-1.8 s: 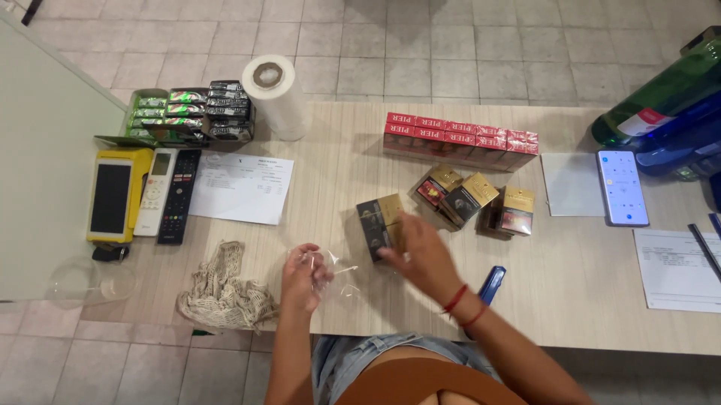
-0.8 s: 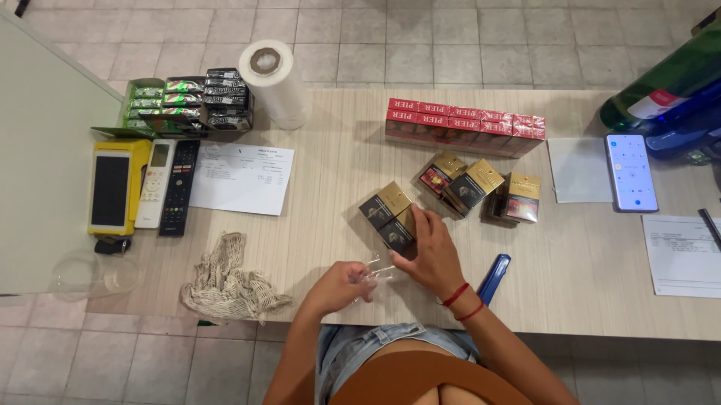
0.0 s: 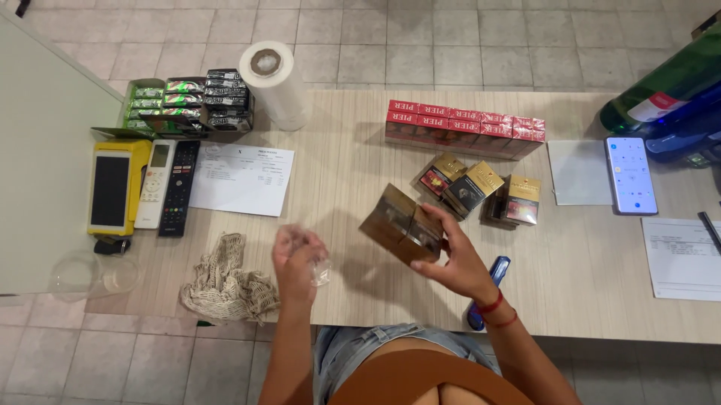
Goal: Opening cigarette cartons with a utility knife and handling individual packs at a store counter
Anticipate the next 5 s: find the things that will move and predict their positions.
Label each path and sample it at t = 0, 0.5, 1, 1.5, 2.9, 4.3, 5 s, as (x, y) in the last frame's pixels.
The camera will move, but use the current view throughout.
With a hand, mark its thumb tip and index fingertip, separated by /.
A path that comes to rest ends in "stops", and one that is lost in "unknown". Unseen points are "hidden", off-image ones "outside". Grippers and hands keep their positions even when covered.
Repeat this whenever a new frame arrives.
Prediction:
clear plastic wrapper: (310, 256) (358, 253) (355, 230) (342, 271) (321, 261) (349, 293) (313, 253)
pair of gold cigarette packs: (389, 216) (379, 264) (368, 263) (352, 254) (301, 231) (347, 261) (289, 246)
gold and black cigarette pack: (421, 236) (425, 264) (434, 267) (436, 239) (423, 240) (383, 281) (376, 232)
gold and black cigarette pack: hidden hidden (405, 264) (389, 233) (389, 233) (389, 233) hidden
left hand: (317, 241)/(305, 235) (395, 278)/(394, 247) (376, 275)/(372, 252) (360, 267)/(357, 238) (285, 241)/(299, 220) (352, 261)/(349, 252) (280, 254)/(287, 233)
right hand: (410, 268)/(423, 204) (426, 297)/(422, 226) (424, 301)/(439, 225) (421, 272)/(447, 206) (429, 264)/(415, 220) (390, 291)/(395, 249) (390, 259)/(384, 219)

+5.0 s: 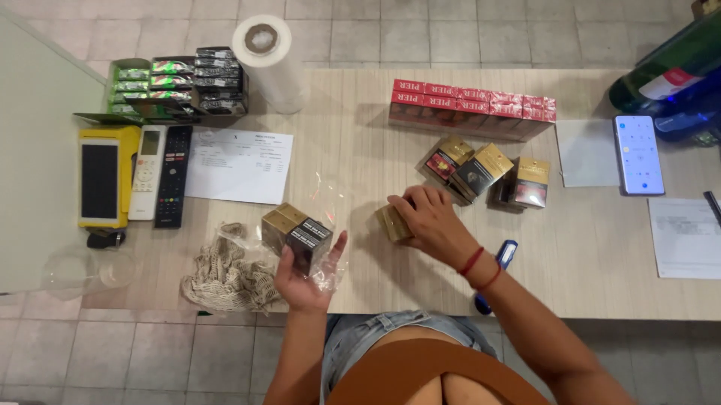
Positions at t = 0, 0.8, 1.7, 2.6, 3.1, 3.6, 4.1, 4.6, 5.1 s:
clear plastic wrapper: (321, 242) (361, 239) (373, 244) (400, 209) (407, 228) (374, 202) (388, 234) (405, 233) (383, 248)
pair of gold cigarette packs: (296, 235) (344, 215) (356, 225) (395, 191) (413, 202) (409, 221) (418, 247) (425, 229) (420, 237)
gold and black cigarette pack: (395, 222) (446, 181) stops
gold cigarette pack stack with red picture: (447, 160) (447, 160) (448, 177) (458, 182) (475, 186) stops
gold cigarette pack stack with dark picture: (482, 170) (485, 174) (507, 174) stops
left hand: (287, 244)/(292, 222) (335, 216)/(343, 203) (351, 230)/(356, 217) (393, 188)/(394, 181) (412, 201)/(414, 196) (416, 228)/(407, 206) (427, 265)/(419, 228) (439, 247)/(406, 205) (421, 270)/(396, 215)
right hand: (398, 246)/(391, 205) (446, 202)/(482, 137) (427, 197)/(435, 153) (447, 199)/(454, 146) (537, 176)/(550, 158) (481, 205)/(499, 167) (441, 219)/(442, 232) (461, 217)/(459, 220) (467, 199)/(459, 209)

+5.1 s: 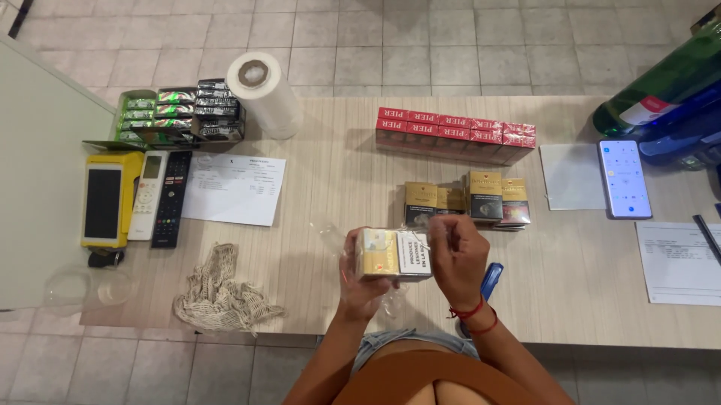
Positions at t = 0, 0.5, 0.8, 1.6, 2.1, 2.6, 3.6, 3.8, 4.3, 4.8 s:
clear plastic wrapper: (358, 264) (333, 264) (343, 273) (371, 285) (373, 279) (376, 279) (382, 257) (365, 249) (341, 249) (371, 279)
pair of gold cigarette packs: (394, 254) (370, 260) (362, 252) (375, 244) (372, 236) (363, 243) (420, 239) (453, 234) (486, 216) (455, 235)
left hand: (394, 287)/(373, 233) (379, 294)/(349, 231) (332, 269)/(367, 213) (341, 249)/(363, 222) (346, 237)/(368, 211) (337, 226)/(385, 213) (417, 272)/(382, 222) (377, 261)/(370, 249) (329, 236)/(321, 257) (390, 248)/(387, 231)
right hand: (439, 217)/(432, 227) (402, 222)/(400, 231) (388, 260)/(390, 222) (401, 258)/(405, 241) (411, 243)/(407, 254) (423, 233)/(425, 247) (429, 254)/(445, 207) (467, 231)/(471, 198) (509, 222)/(469, 225) (479, 232)/(452, 245)

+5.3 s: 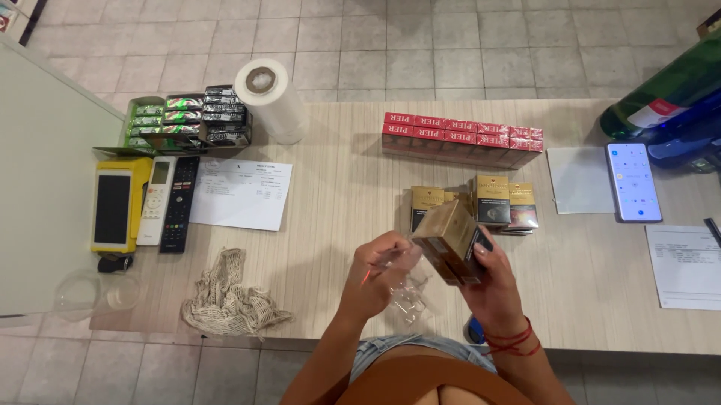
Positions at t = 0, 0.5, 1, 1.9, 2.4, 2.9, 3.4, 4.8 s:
clear plastic wrapper: (402, 287) (390, 287) (352, 296) (416, 276) (406, 263) (399, 270) (366, 265) (417, 248)
pair of gold cigarette packs: (453, 241) (452, 241) (498, 216) (452, 240) (456, 239) (457, 240) (475, 232) (437, 210)
left hand: (409, 263)/(408, 259) (400, 243)/(394, 264) (342, 263)/(341, 261) (442, 266)/(420, 252) (393, 251)/(393, 257) (377, 268)/(380, 266) (343, 253)/(347, 263) (423, 246)/(415, 207)
right hand: (475, 245)/(461, 230) (473, 246)/(472, 223) (522, 231)/(523, 205) (473, 250)/(464, 231) (479, 248)/(471, 230) (477, 251)/(477, 231) (507, 231)/(480, 228) (438, 231)/(461, 204)

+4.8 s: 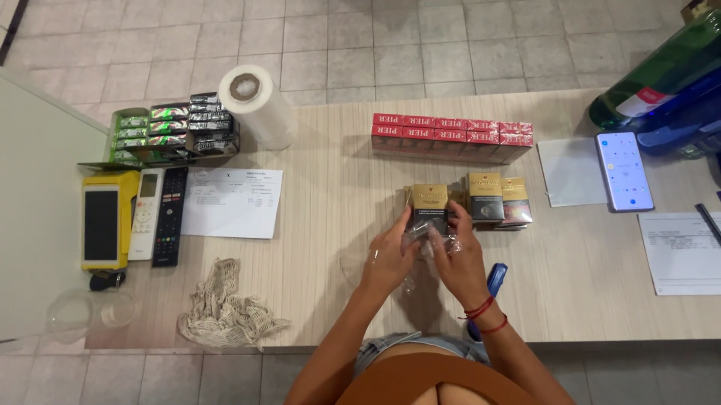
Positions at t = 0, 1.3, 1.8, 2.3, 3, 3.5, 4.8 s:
clear plastic wrapper: (411, 250) (391, 255) (391, 256) (389, 249) stops
left hand: (417, 247)/(407, 208) (413, 245)/(404, 207) (426, 242)/(401, 206) (422, 232)/(403, 200) (431, 233)/(399, 203) (431, 229)/(398, 203) (418, 231)/(401, 206)
right hand: (431, 232)/(452, 203) (439, 236)/(434, 226) (450, 235)/(449, 222) (445, 227)/(447, 217) (497, 228)/(535, 190) (494, 228)/(527, 186) (453, 227)/(419, 161)

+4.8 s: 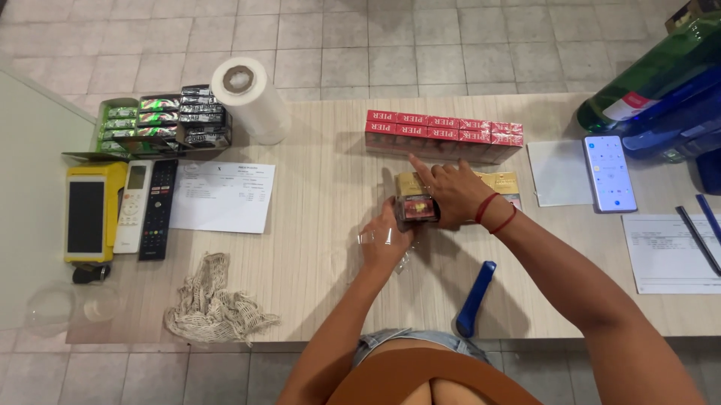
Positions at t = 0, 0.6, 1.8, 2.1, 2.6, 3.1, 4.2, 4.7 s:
right hand: (445, 224)/(413, 157) (446, 220)/(412, 158) (424, 224)/(398, 162) (422, 226)/(404, 161) (443, 224)/(420, 160) (442, 223)/(420, 158) (476, 220)/(448, 167) (458, 225)/(440, 169)

